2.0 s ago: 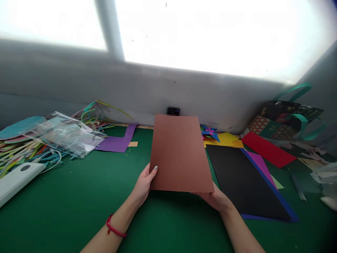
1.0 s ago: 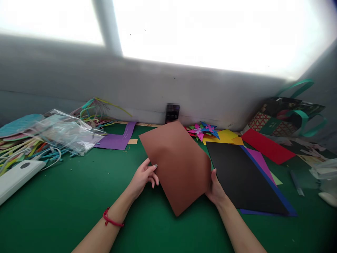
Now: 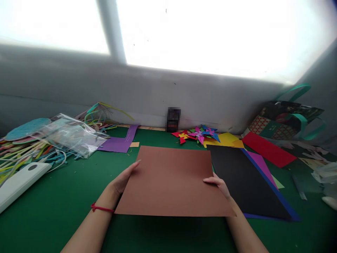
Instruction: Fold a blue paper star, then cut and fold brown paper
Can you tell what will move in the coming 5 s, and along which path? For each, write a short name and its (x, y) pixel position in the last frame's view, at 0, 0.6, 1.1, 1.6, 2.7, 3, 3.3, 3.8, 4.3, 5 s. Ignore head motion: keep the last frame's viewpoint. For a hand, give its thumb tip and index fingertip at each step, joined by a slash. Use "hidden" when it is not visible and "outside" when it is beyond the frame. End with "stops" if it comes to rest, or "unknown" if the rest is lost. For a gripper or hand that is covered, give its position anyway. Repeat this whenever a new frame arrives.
brown paper sheet: (175, 181) (187, 167) (194, 164) (185, 173) (181, 172) (181, 174) (182, 174) (182, 175) (180, 176) (179, 177)
left hand: (142, 163)/(151, 164) (166, 176)/(169, 167) (181, 198)/(184, 182) (186, 196)/(183, 174) (176, 183)/(175, 174) (174, 180)/(176, 183) (172, 179)/(173, 193) (175, 182)/(177, 179) (172, 177)/(170, 186) (171, 175)/(169, 185)
right hand: (207, 175)/(201, 167) (200, 192)/(190, 168) (211, 169)/(201, 163) (195, 173)/(201, 161) (187, 182)/(187, 167) (188, 184)/(185, 170) (188, 180)/(188, 167) (189, 178)/(189, 166) (187, 180)/(186, 167) (185, 179)/(181, 171)

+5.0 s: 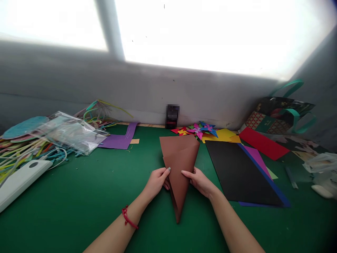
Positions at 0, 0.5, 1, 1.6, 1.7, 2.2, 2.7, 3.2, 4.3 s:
left hand: (171, 168)/(170, 178) (171, 167)/(170, 179) (170, 167)/(169, 177) (170, 166)/(169, 178) (170, 166)/(169, 179) (167, 165)/(166, 173) (166, 165)/(165, 173) (166, 164)/(165, 173) (169, 167)/(167, 176)
right hand: (185, 171)/(181, 164) (185, 170)/(183, 162) (184, 169)/(183, 162) (184, 169)/(183, 162) (184, 169)/(184, 162) (183, 170)/(183, 163) (182, 170)/(182, 163) (182, 170)/(182, 163) (189, 165)/(190, 157)

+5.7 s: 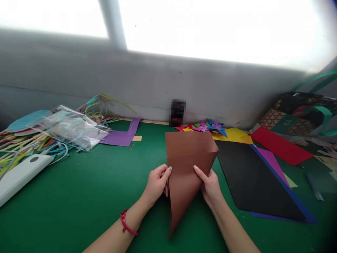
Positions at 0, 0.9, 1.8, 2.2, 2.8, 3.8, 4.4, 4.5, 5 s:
right hand: (198, 167)/(199, 157) (202, 166)/(204, 155) (206, 164)/(202, 158) (206, 164)/(202, 159) (210, 162)/(206, 157) (217, 160)/(212, 160) (221, 160)/(216, 156) (220, 160)/(215, 157) (223, 160)/(216, 156)

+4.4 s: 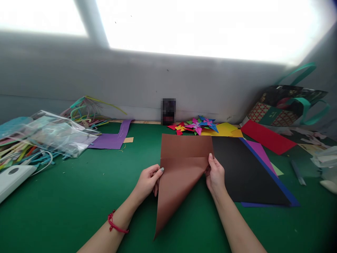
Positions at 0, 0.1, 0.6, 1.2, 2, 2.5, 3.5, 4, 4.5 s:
brown paper sheet: (181, 171) (181, 172) (180, 171) (178, 169) (173, 165) (171, 165) (173, 165) (172, 164) (171, 163)
left hand: (164, 169)/(159, 178) (164, 169)/(159, 178) (163, 169)/(159, 178) (162, 167)/(157, 176) (157, 165)/(156, 174) (157, 165)/(155, 173) (157, 165)/(155, 174) (156, 163)/(155, 172) (155, 162)/(153, 171)
right hand: (210, 156)/(206, 152) (210, 156)/(206, 153) (213, 155)/(207, 152) (199, 158)/(194, 155) (175, 174)/(175, 165) (164, 185)/(165, 176) (164, 187)/(169, 174) (156, 191)/(158, 187) (155, 192)/(156, 188)

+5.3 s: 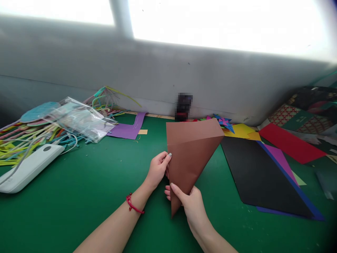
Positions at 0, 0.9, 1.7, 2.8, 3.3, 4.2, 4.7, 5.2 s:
brown paper sheet: (189, 156) (182, 154) (185, 155) (197, 187) (195, 184) (196, 185) (196, 175) (216, 150)
left hand: (172, 154)/(170, 163) (168, 151)/(165, 161) (169, 153)/(166, 161) (189, 160)/(181, 166) (190, 160)/(179, 164) (192, 159)/(179, 165) (186, 145)/(186, 158) (181, 132)/(180, 125)
right hand: (175, 182)/(172, 179) (170, 186)/(166, 185) (206, 165)/(204, 160) (203, 155)/(208, 155) (202, 154)/(206, 155) (202, 153)/(205, 155) (210, 146)/(214, 150) (229, 132)/(229, 136)

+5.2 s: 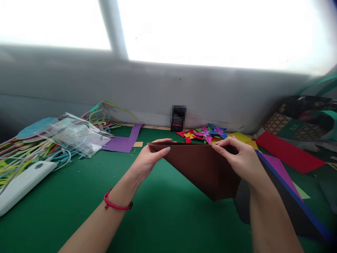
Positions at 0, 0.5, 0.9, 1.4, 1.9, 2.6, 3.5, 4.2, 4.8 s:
brown paper sheet: (205, 166) (210, 172) (211, 170) (208, 167) (207, 166) (211, 164) (211, 158) (209, 156) (203, 156)
left hand: (170, 148)/(171, 139) (171, 151)/(172, 147) (167, 148)/(173, 145) (166, 146)/(169, 144) (164, 145)/(167, 142) (161, 143)/(171, 140) (160, 140)/(170, 136) (160, 140)/(170, 138) (150, 135)/(165, 134)
right hand: (217, 146)/(218, 149) (217, 148)/(218, 149) (221, 147)/(222, 149) (220, 146)/(221, 147) (221, 147)/(222, 148) (229, 144)/(228, 145) (234, 142)/(233, 143) (233, 143)/(233, 143) (227, 143)/(228, 144)

